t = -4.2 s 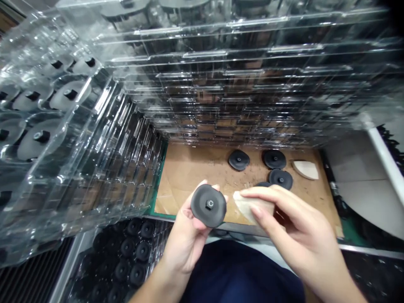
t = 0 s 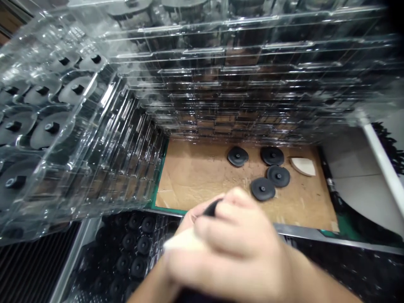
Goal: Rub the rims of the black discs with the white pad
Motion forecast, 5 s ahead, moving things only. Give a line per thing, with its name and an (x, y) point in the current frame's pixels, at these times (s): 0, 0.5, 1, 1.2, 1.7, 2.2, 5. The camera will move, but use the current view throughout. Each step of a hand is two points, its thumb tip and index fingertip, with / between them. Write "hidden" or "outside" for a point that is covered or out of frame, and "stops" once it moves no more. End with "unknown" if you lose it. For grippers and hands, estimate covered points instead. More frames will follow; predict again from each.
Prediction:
black disc with center stud: hidden (202, 198) (203, 205) (204, 208) (202, 208) (208, 207) hidden
white wedge-shaped pad: (226, 203) (233, 195) (192, 199) (223, 217) (235, 202) (220, 198) hidden

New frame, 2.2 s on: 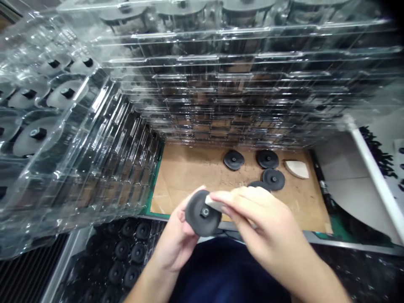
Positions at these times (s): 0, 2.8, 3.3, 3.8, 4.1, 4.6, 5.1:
black disc with center stud: (203, 213) hidden (201, 219) (208, 211) (202, 222) (206, 238) outside
white wedge-shaped pad: (216, 204) hidden (226, 202) (192, 226) (229, 205) (219, 200) (219, 200)
right hand: (227, 210)/(206, 201) (231, 238)/(203, 236) (228, 200)/(220, 196) (220, 245)/(199, 232) (229, 204)/(221, 199) (240, 218)/(231, 213) outside

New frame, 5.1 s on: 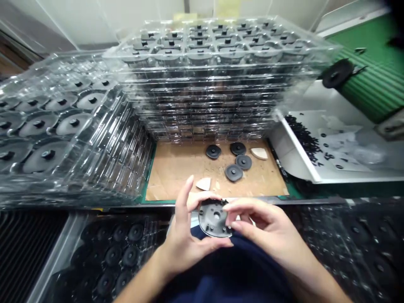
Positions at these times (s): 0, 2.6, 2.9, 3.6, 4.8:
black disc with center stud: (338, 74) (338, 74) (312, 100) (252, 161) (193, 173)
right hand: (230, 222)/(225, 211) (340, 92)/(340, 76) (300, 97)/(300, 89) (245, 178)/(243, 152) (206, 195)/(198, 192)

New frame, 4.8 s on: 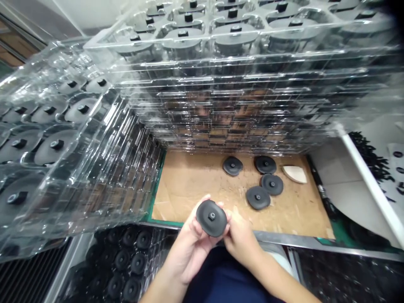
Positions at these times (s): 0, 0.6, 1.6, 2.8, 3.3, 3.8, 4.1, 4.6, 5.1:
white wedge-shaped pad: hidden (225, 235) hidden (233, 212) (211, 224) (204, 235) (227, 235) (239, 224) (211, 225)
black disc with center stud: (211, 218) (224, 214) (222, 262) (207, 214) (212, 232) (217, 221) (211, 219) (209, 211) (216, 223)
left hand: (198, 219)/(208, 199) (224, 231)/(219, 196) (220, 242)/(232, 223) (199, 217)/(203, 196) (222, 228)/(217, 204) (220, 235)/(215, 200) (209, 225)/(203, 197) (199, 224)/(208, 194) (214, 232)/(215, 196)
right hand: (222, 224)/(212, 217) (232, 239)/(216, 222) (228, 245)/(201, 250) (234, 204)/(229, 200) (215, 223)/(201, 219) (221, 242)/(202, 231) (238, 230)/(224, 226) (241, 218)/(233, 214) (216, 226)/(201, 220)

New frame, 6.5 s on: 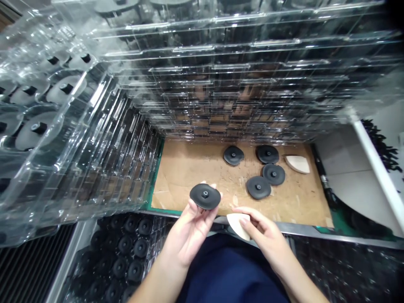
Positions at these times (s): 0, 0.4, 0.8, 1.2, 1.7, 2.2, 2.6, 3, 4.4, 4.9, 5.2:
white wedge-shaped pad: (239, 225) (247, 206) (212, 222) (233, 213) (225, 198) (226, 221) (242, 223) (197, 212) (235, 212) (212, 195) (203, 198)
black disc with center stud: (205, 196) (207, 199) (210, 204) (208, 202) (202, 196) (201, 206) (196, 203) (205, 213) (202, 219) (212, 223) (217, 225)
left hand: (196, 194)/(201, 181) (202, 204)/(202, 180) (215, 217)/(206, 183) (204, 212)/(202, 180) (192, 205)/(199, 177) (200, 226)/(201, 183) (187, 215)/(195, 181) (206, 223)/(209, 188) (184, 233)/(206, 193) unknown
right hand: (238, 217)/(231, 212) (245, 204)/(236, 197) (224, 224)/(207, 222) (231, 205)/(224, 204) (224, 198)/(219, 190) (229, 221)/(213, 218) (240, 215)/(232, 215) (219, 224)/(199, 210) (234, 206)/(226, 199) (223, 215)/(199, 213) (213, 218)/(189, 222)

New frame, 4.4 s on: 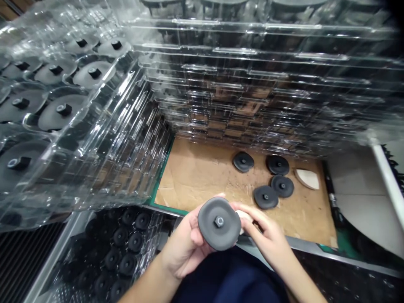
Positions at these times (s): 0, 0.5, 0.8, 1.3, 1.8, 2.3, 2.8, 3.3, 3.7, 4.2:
white wedge-shaped pad: (244, 219) (235, 200) (227, 202) (253, 192) (246, 230) (221, 234) (242, 224) (208, 220) (233, 228) (243, 211)
black disc with center stud: (219, 223) (227, 228) (232, 231) (228, 225) (217, 208) (220, 213) (224, 224) (215, 220) (207, 216) (204, 212)
right hand: (243, 213)/(235, 205) (249, 223)/(220, 217) (239, 225)/(210, 225) (257, 197)/(253, 184) (244, 226)/(237, 217) (230, 231)/(213, 221) (250, 233)/(231, 220) (238, 223)/(213, 226) (232, 220)/(225, 217) (246, 210)/(238, 202)

